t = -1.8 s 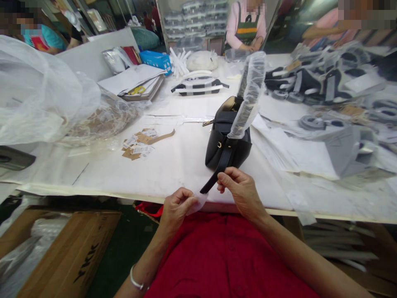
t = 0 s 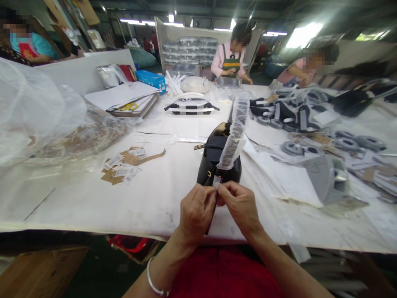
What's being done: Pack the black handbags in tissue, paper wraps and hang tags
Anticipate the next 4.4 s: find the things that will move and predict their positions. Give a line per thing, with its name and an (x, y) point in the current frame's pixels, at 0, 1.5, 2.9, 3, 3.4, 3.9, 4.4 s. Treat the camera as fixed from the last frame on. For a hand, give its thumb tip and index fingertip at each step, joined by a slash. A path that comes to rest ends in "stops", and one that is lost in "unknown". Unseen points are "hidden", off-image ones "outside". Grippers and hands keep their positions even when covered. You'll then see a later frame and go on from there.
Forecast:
translucent strap sleeve: (213, 203) (217, 213) (216, 183) (215, 183) (215, 183) (212, 184) (216, 188)
piece of clear tape: hidden hidden hidden hidden (350, 198) (347, 217) (245, 218)
left hand: (213, 193)/(215, 193) (200, 195)/(206, 202) (225, 189)/(216, 194) (225, 189)/(216, 193) (224, 190)/(217, 193) (220, 188)/(216, 192) (220, 189)/(223, 196)
right hand: (216, 183)/(217, 194) (223, 181)/(228, 199) (364, 193)/(356, 196) (371, 194)/(362, 196) (361, 190)/(360, 193) (359, 212)/(359, 218) (254, 209)/(252, 212)

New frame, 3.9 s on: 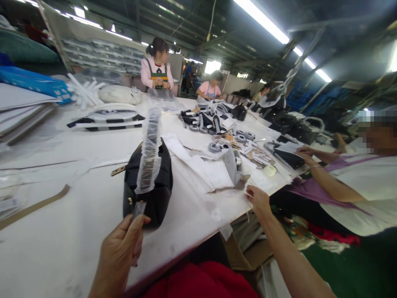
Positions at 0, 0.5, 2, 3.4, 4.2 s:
black handbag with wrapped handle: (148, 182) (138, 187) (123, 189) (121, 189) (129, 187)
translucent strap sleeve: (138, 212) (143, 215) (138, 221) (137, 225) (138, 229)
piece of clear tape: (246, 190) (161, 240) (146, 218) (135, 220) hidden
left hand: (145, 214)/(146, 219) (144, 215)/(153, 220) (136, 224)/(145, 236) (139, 224)/(147, 237) (146, 225)/(149, 237)
right hand: (249, 183)/(250, 187) (168, 226)/(169, 229) (142, 221)/(150, 225) (144, 216)/(136, 223) (132, 212)/(144, 223)

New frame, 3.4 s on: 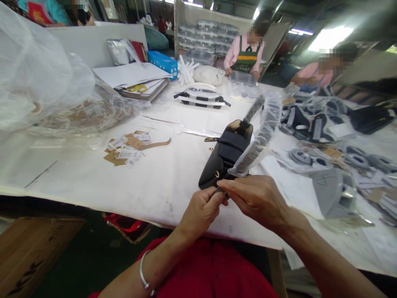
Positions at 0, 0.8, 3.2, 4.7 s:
black handbag with wrapped handle: (227, 157) (229, 158) (212, 153) (218, 152)
right hand: (229, 189)/(219, 189) (221, 179)/(224, 193) (207, 185)/(208, 187) (248, 214)/(249, 218)

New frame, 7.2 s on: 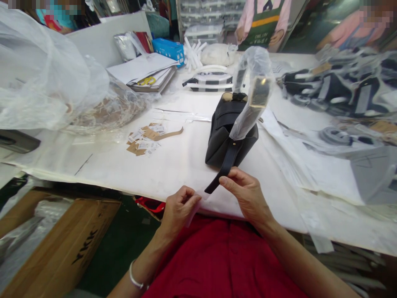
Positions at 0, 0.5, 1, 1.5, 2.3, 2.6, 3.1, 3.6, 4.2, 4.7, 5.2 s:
black handbag with wrapped handle: (231, 134) (230, 133) (230, 134) (233, 132) (231, 125) (232, 126) (235, 127) (236, 129) (238, 131) (239, 131) (232, 132)
translucent strap sleeve: (195, 207) (197, 207) (205, 202) (220, 171) (222, 161) (226, 159) (225, 173) (222, 155) (224, 154) (225, 153) (228, 156)
piece of clear tape: hidden hidden hidden hidden hidden hidden hidden hidden outside outside (322, 189)
left hand: (197, 196)/(195, 200) (199, 197)/(197, 201) (210, 191)/(206, 192) (219, 158)/(214, 163) (221, 163)/(225, 160) (224, 173)/(232, 161) (228, 155)/(230, 168) (230, 157)/(225, 166) (232, 156)/(226, 159) (233, 157)/(227, 160) (230, 156)/(231, 165)
right hand: (221, 179)/(221, 180) (219, 178)/(219, 182) (217, 178)/(218, 183) (238, 167)/(230, 167) (228, 151)/(226, 162) (225, 149)/(232, 163) (229, 147)/(234, 163) (291, 151)/(279, 155) outside outside (340, 182)/(340, 194)

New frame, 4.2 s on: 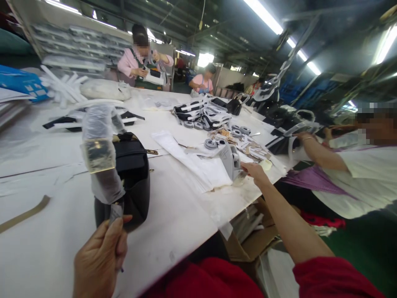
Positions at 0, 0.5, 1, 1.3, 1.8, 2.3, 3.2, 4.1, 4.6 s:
black handbag with wrapped handle: (123, 182) (123, 183) (118, 186) (107, 189) (102, 187) (105, 187) (107, 188) stops
translucent strap sleeve: (115, 217) (116, 216) (122, 217) (116, 221) (113, 222) (115, 226) (117, 228) (118, 231) (118, 228)
piece of clear tape: (241, 171) (245, 174) (209, 194) (113, 231) (119, 221) (123, 219) (124, 222) (121, 230) hidden
left hand: (122, 217)/(126, 218) (123, 218)/(126, 219) (119, 220)/(133, 223) (115, 224)/(124, 239) (109, 227)/(127, 230) (111, 230)/(127, 235) (116, 232)/(131, 234) (112, 236)/(123, 246) (115, 235)/(127, 242)
right hand: (240, 163)/(243, 168) (250, 169)/(253, 175) (213, 185)/(217, 192) (113, 227)/(128, 228) (116, 221)/(127, 218) (121, 220)/(131, 222) (126, 222)/(133, 225) (130, 226)/(127, 235) (133, 229)/(132, 228)

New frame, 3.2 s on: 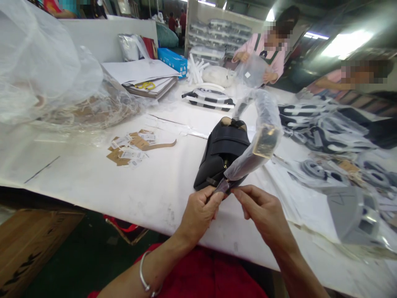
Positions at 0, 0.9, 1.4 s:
right hand: (235, 191)/(231, 195) (237, 196)/(228, 199) (236, 199)/(229, 196)

